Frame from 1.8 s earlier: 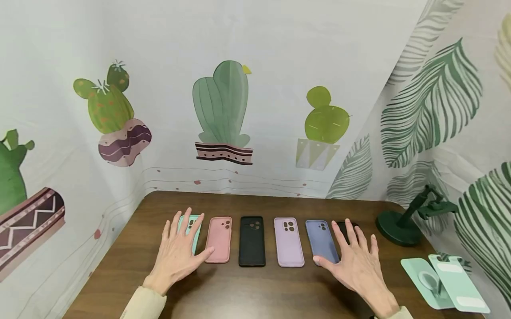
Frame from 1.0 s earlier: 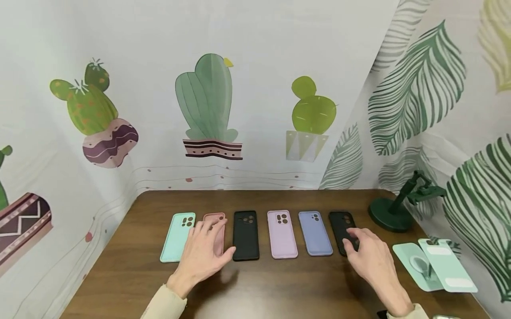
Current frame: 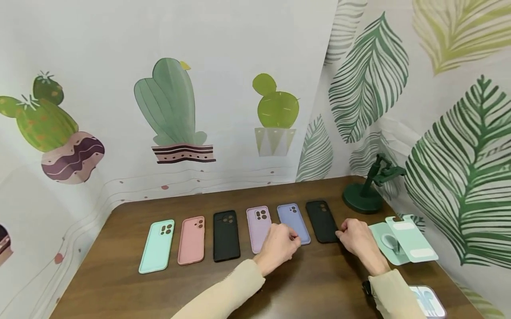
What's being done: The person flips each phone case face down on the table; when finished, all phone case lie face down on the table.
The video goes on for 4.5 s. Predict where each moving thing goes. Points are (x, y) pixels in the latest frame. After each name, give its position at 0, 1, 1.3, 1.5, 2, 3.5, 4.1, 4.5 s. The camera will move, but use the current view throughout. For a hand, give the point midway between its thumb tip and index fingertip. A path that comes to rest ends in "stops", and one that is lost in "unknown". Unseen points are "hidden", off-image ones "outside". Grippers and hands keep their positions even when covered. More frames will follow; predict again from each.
left hand: (300, 241) (322, 233) (321, 234) (321, 235) (321, 235) (335, 225) (330, 223) (326, 225)

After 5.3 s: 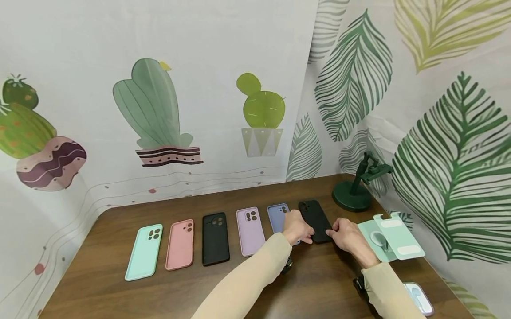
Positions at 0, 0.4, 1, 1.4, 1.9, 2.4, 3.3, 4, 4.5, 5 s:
left hand: (313, 232) (314, 232) (313, 232) (294, 231) (277, 235) (278, 237) (279, 239) (288, 235) (295, 231) (293, 229)
right hand: (333, 233) (333, 233) (335, 229) (320, 229) (302, 238) (302, 241) (301, 237) (300, 233) stops

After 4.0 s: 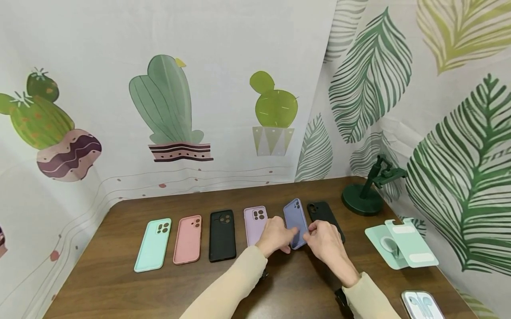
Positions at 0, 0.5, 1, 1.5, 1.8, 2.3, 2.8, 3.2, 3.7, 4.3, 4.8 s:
left hand: (296, 235) (304, 232) (301, 230) (296, 229) (290, 231) (288, 236) (284, 239) (284, 239) (273, 226) (248, 238) (246, 244)
right hand: (309, 235) (307, 234) (306, 234) (300, 242) (298, 243) (302, 242) (305, 243) (304, 243) (292, 235) (272, 244) (272, 246)

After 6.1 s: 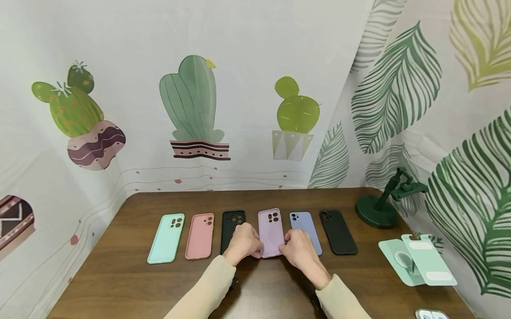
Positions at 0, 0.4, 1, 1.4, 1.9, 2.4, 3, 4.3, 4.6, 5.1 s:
left hand: (261, 246) (270, 244) (277, 240) (279, 239) (276, 237) (268, 234) (263, 239) (262, 248) (257, 245) (229, 239)
right hand: (285, 246) (286, 242) (283, 239) (280, 238) (276, 236) (276, 246) (277, 251) (284, 251) (279, 245) (262, 245)

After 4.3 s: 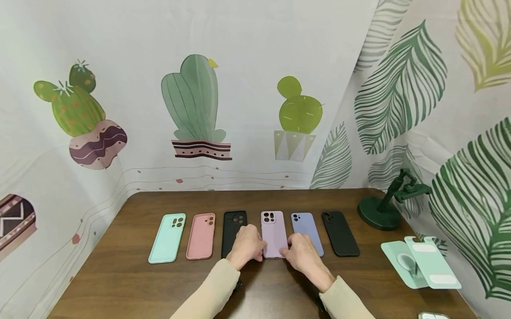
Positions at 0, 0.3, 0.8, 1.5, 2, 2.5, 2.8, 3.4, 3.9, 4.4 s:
left hand: (263, 249) (258, 245) (230, 240) (225, 246) (225, 247) (226, 246) (232, 246) (242, 241) stops
right hand: (285, 252) (281, 246) (263, 245) (248, 257) (250, 255) (251, 255) (250, 253) (249, 248) (249, 247) (246, 243)

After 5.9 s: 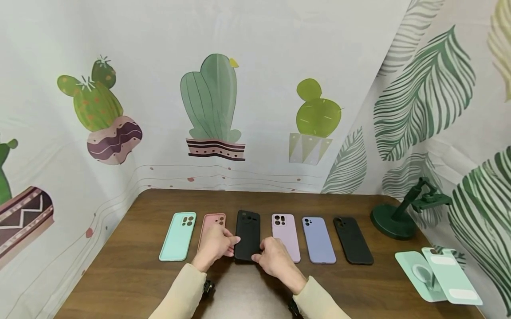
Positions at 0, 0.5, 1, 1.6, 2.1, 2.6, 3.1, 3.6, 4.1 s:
pink phone case: (210, 227) (210, 227) (210, 227) (210, 227) (210, 227) (210, 227) (203, 236) stops
left hand: (239, 242) (240, 244) (241, 246) (233, 239) (206, 240) (198, 246) (198, 246) (200, 249) (210, 248)
right hand: (257, 256) (258, 255) (260, 254) (256, 248) (233, 249) (222, 256) (223, 255) stops

